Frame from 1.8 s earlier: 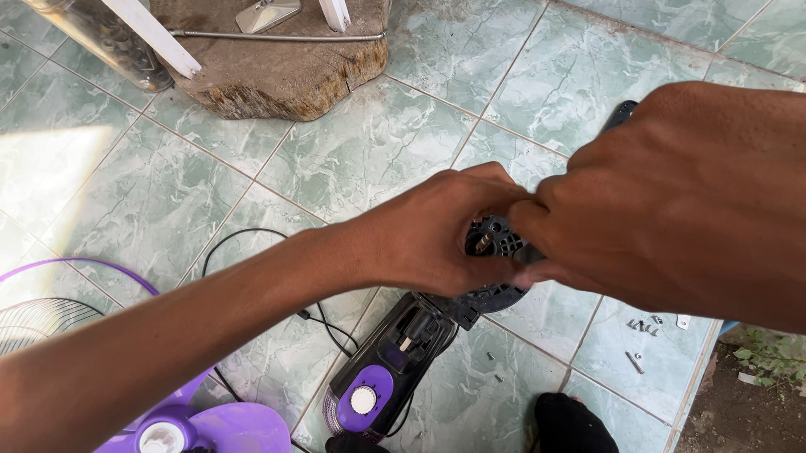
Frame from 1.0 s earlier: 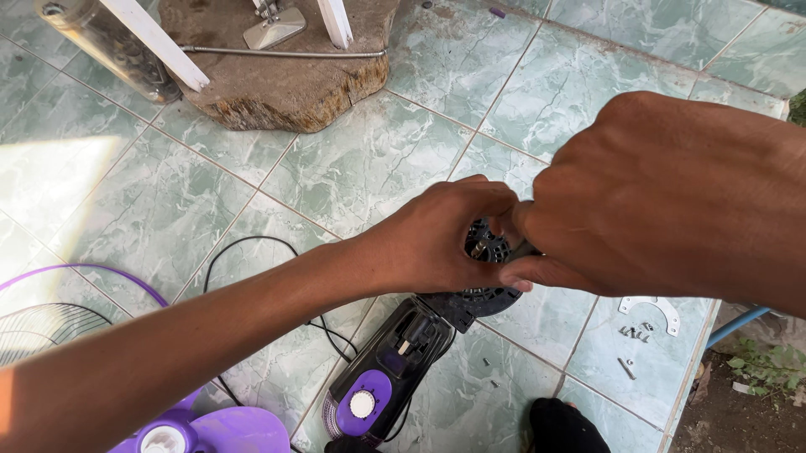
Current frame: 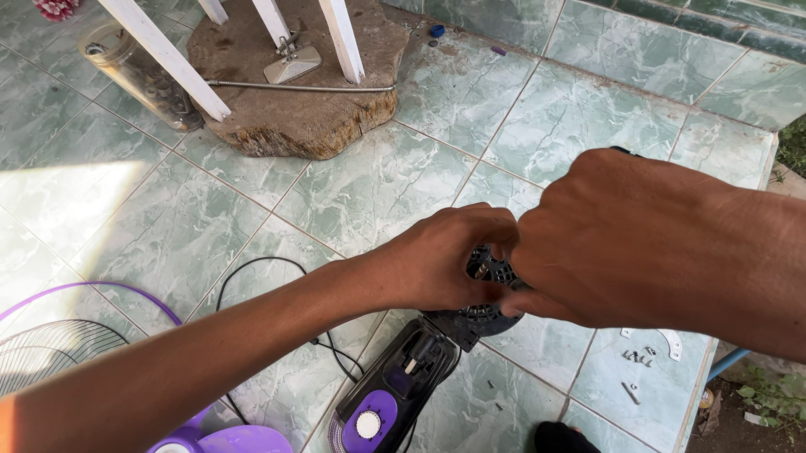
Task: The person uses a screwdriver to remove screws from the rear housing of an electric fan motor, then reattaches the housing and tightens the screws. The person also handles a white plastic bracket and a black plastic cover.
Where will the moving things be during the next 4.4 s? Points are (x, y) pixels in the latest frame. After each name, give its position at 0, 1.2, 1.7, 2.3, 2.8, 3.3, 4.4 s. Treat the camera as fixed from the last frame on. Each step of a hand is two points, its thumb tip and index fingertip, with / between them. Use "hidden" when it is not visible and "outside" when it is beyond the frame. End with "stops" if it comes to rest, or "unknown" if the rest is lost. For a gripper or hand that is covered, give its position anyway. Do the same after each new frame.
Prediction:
black-handled screwdriver: (516, 284) hidden hidden hidden (488, 270) (516, 276) (512, 270)
left hand: (504, 301)/(512, 255) (511, 311)/(509, 267) (475, 302)/(519, 246) (457, 299)/(446, 247) (458, 294)/(442, 249) (458, 292)/(440, 245) (454, 286)/(442, 251)
right hand: (544, 316)/(614, 258) (588, 271)/(611, 264) (543, 305)/(609, 279) (536, 300)/(578, 286) (542, 270)/(564, 261) (511, 292)/(549, 270) (521, 284)/(571, 279)

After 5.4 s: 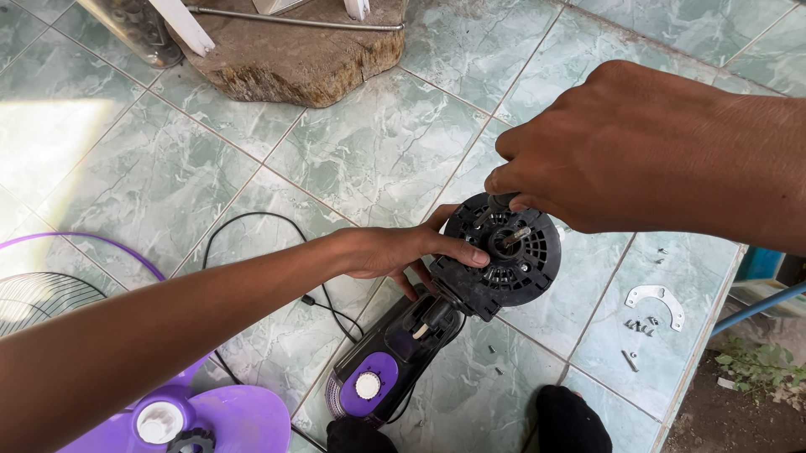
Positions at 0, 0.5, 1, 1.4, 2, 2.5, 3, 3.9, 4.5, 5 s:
black-handled screwdriver: (502, 201) (501, 192) (494, 192) (490, 192) (483, 192) (578, 237) (554, 240) (556, 230) hidden hidden
right hand: (562, 206)/(544, 186) (557, 197)/(549, 185) (582, 195)/(495, 196) (567, 193)/(554, 183) (501, 212)/(536, 197) (601, 258)/(585, 225) (583, 263)/(567, 231) (592, 245)/(576, 222) (587, 251)/(538, 221) (565, 269)/(618, 259)

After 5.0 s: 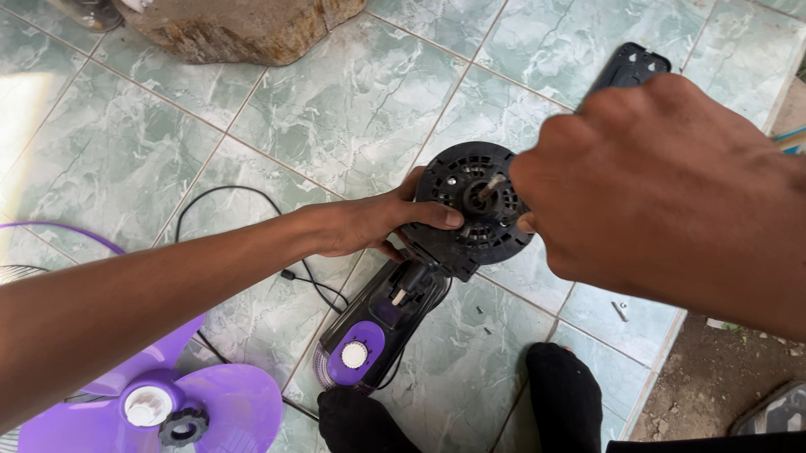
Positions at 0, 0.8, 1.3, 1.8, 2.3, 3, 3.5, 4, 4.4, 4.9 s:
black-handled screwdriver: hidden (533, 291) (509, 293) (517, 290) stops
small silver screw: (487, 331) hidden hidden hidden (478, 212) hidden hidden hidden hidden (481, 210)
left hand: (453, 223)/(436, 178) (492, 335)/(500, 316) (478, 325)/(484, 311) (478, 244)/(472, 225) (468, 206)/(474, 191) (474, 217)/(466, 210) (473, 207)/(466, 196) (477, 209)/(473, 204) (479, 207)/(472, 201) (479, 208)/(475, 195)
right hand: (549, 224)/(609, 210) (529, 308)/(544, 282) (513, 335)/(504, 311) (587, 190)/(588, 184) (529, 170)/(520, 151) (520, 172)/(517, 159) (531, 179)/(526, 161) (527, 186)/(525, 176) (524, 185)/(519, 166) (568, 183)/(559, 149)

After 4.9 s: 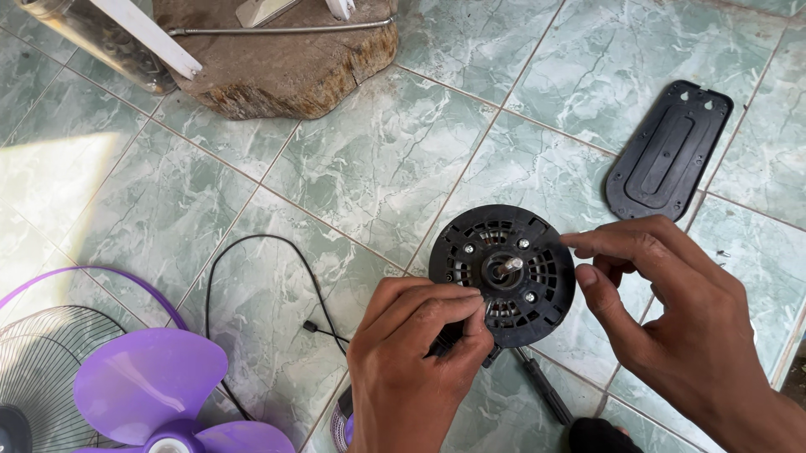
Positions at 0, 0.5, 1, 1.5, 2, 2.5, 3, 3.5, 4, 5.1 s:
black-handled screwdriver: (542, 384) (542, 384) (535, 376) (692, 301) (580, 275) (534, 268) (489, 276) hidden hidden hidden
small silver screw: (486, 303) (484, 304) (483, 305) (481, 306) (474, 299) (469, 303) hidden hidden hidden hidden
left hand: (477, 311)/(469, 303) (475, 311)/(471, 295) (480, 310)/(471, 305) (472, 310)/(459, 302) (463, 315)/(466, 301) (462, 314)/(463, 299) (462, 316)/(460, 291) (458, 320)/(459, 293) (505, 348)/(486, 292) (487, 331)/(505, 273)
right hand: (583, 281)/(571, 243) (604, 279)/(592, 266) (543, 372)/(555, 339) (667, 315)/(673, 296) (576, 296)/(588, 259) (536, 300)/(535, 257) (502, 301)/(511, 269) (555, 301)/(495, 249) (580, 298)/(567, 277) (567, 303)/(534, 247)

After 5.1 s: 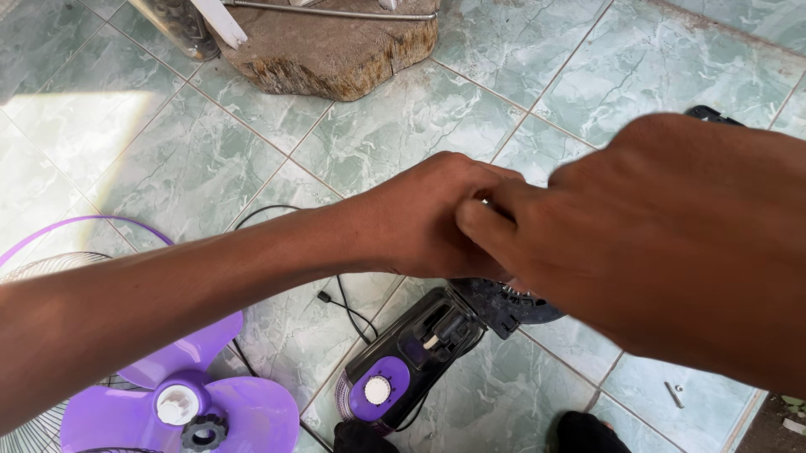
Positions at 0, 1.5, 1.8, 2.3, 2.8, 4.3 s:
left hand: (515, 285)/(535, 238) (503, 299)/(523, 240) (506, 294)/(517, 240) (490, 281)/(514, 237) (473, 246)/(532, 197) (473, 222)/(495, 209)
right hand: (588, 267)/(564, 217) (559, 293)/(571, 231) (545, 292)/(563, 235) (577, 259)/(533, 222) (538, 288)/(507, 257) (552, 269)/(515, 245)

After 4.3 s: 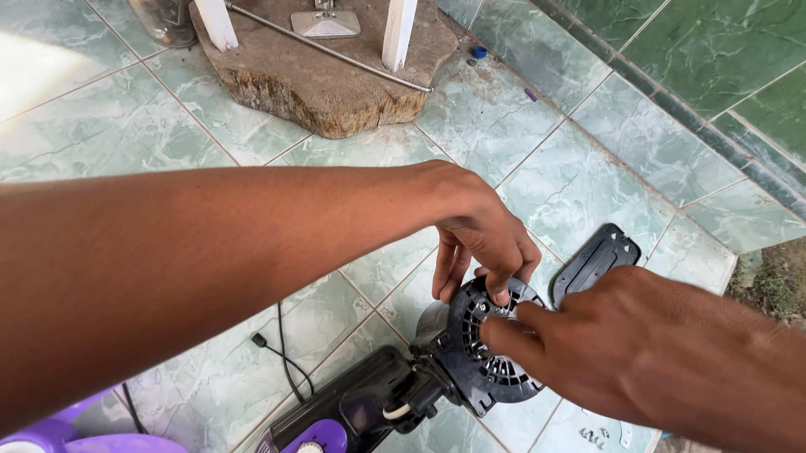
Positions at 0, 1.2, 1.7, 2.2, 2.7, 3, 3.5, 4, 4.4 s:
black-handled screwdriver: hidden (611, 303) (605, 300) (601, 301) (603, 301) (591, 303) (564, 309) (577, 306) (573, 311)
left hand: (495, 304)/(509, 292) (508, 307)/(520, 293) (505, 306)/(518, 291) (505, 306)/(517, 292) (505, 305)/(517, 293) (508, 308)/(519, 295) stops
right hand: (573, 365)/(535, 335) (620, 329)/(600, 307) (615, 327)/(592, 301) (618, 326)/(595, 302) (615, 323)/(592, 304) (623, 324)/(593, 303) (607, 325)/(620, 316) (614, 336)/(611, 309) (601, 336)/(620, 316)

